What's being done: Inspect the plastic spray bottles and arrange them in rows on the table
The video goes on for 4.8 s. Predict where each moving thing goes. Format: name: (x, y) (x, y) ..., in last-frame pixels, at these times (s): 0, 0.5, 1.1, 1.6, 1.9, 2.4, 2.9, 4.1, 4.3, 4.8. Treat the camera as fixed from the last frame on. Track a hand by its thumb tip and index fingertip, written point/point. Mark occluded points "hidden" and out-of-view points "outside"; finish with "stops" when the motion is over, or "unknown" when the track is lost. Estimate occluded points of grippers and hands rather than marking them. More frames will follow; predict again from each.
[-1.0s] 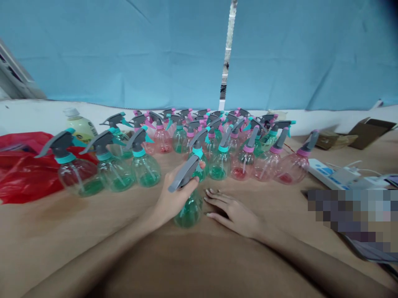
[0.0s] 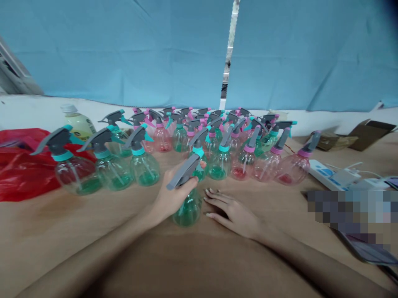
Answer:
left hand: (195, 178)/(202, 168) (196, 176)/(202, 166) (197, 176)/(203, 172) (197, 176)/(204, 171) (197, 175)/(204, 174) (197, 176)/(203, 174) (194, 179)/(199, 179) (197, 176)/(203, 171) (198, 176)/(203, 167) (199, 177)/(204, 166)

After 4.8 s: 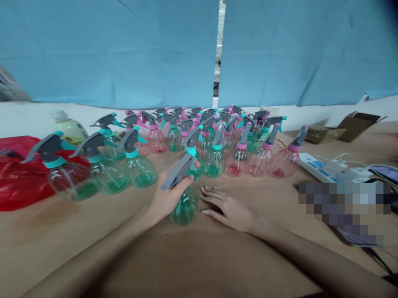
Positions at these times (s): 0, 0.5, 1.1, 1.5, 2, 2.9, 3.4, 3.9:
green spray bottle with grey trigger: (183, 195) (182, 197) (182, 194) (179, 196) (177, 195) (167, 190) (164, 177) (163, 162)
left hand: (192, 176)/(197, 166) (190, 179)/(194, 177) (189, 174)/(192, 169) (189, 174)/(189, 163) (192, 174)/(186, 161) (180, 172)/(172, 155) (159, 178)/(149, 157) (146, 198)/(145, 184)
right hand: (206, 215)/(200, 198) (207, 214)/(199, 197) (206, 215)/(199, 195) (196, 221)/(196, 195) (196, 223)/(197, 194) (163, 211)/(175, 182) (163, 189)/(173, 166) (161, 171)/(171, 153)

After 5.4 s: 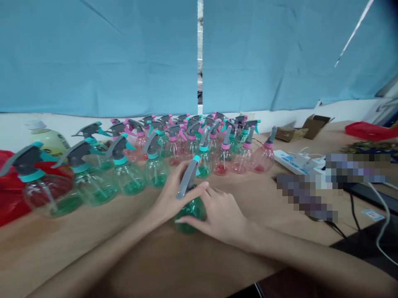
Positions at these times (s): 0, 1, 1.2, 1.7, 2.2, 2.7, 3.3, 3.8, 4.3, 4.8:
green spray bottle with grey trigger: (190, 201) (177, 191) (176, 190) (176, 189) (178, 188) (177, 187) (178, 188) (178, 189) (179, 188) (181, 187)
left hand: (206, 183)/(202, 163) (183, 173)/(190, 168) (186, 175)/(188, 172) (185, 171)/(186, 178) (188, 172)/(191, 165) (187, 172)/(191, 165) (188, 171)/(191, 165) (186, 174)/(189, 172) (187, 172)/(190, 172) (188, 171)/(189, 170)
right hand: (181, 221)/(194, 190) (206, 202)/(203, 186) stops

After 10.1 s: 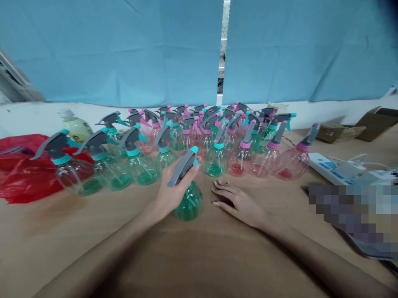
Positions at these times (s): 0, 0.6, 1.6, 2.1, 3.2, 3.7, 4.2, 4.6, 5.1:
green spray bottle with grey trigger: (187, 190) (187, 189) (186, 190) (186, 190) (187, 177) (192, 161) (191, 156) (191, 152) (191, 152)
left hand: (197, 167)/(198, 169) (197, 168)/(198, 167) (197, 167)/(198, 167) (197, 166)/(199, 167) (203, 166)/(193, 144) (174, 190)/(183, 190) (180, 202)/(182, 206) (189, 197)/(198, 199) (198, 196)/(201, 202)
right hand: (217, 206)/(211, 191) (217, 205)/(211, 191) (216, 205)/(210, 191) (216, 205)/(210, 191) (180, 192)/(190, 172) (185, 171)/(196, 153) (185, 165)/(193, 144) (220, 157)/(224, 150) (208, 156)/(220, 151)

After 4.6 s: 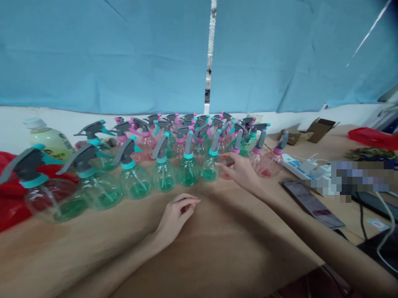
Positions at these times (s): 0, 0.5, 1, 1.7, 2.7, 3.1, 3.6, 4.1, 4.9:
green spray bottle with grey trigger: (211, 161) (213, 160) (223, 188) (220, 193) (215, 188) stops
left hand: (194, 205)/(202, 205) (203, 202)/(205, 207) (229, 182)/(218, 159) (222, 179)/(227, 169) (217, 176)/(221, 174) (219, 177)/(221, 175) (216, 175)/(216, 177) (216, 175)/(216, 176) (219, 175)/(220, 175)
right hand: (219, 164)/(220, 157) (206, 163)/(215, 157) (214, 198)/(222, 181) (234, 214)/(226, 190) (225, 207)/(217, 188) (225, 207)/(217, 187) (226, 207)/(217, 187) (227, 210)/(218, 187) (227, 213)/(218, 187)

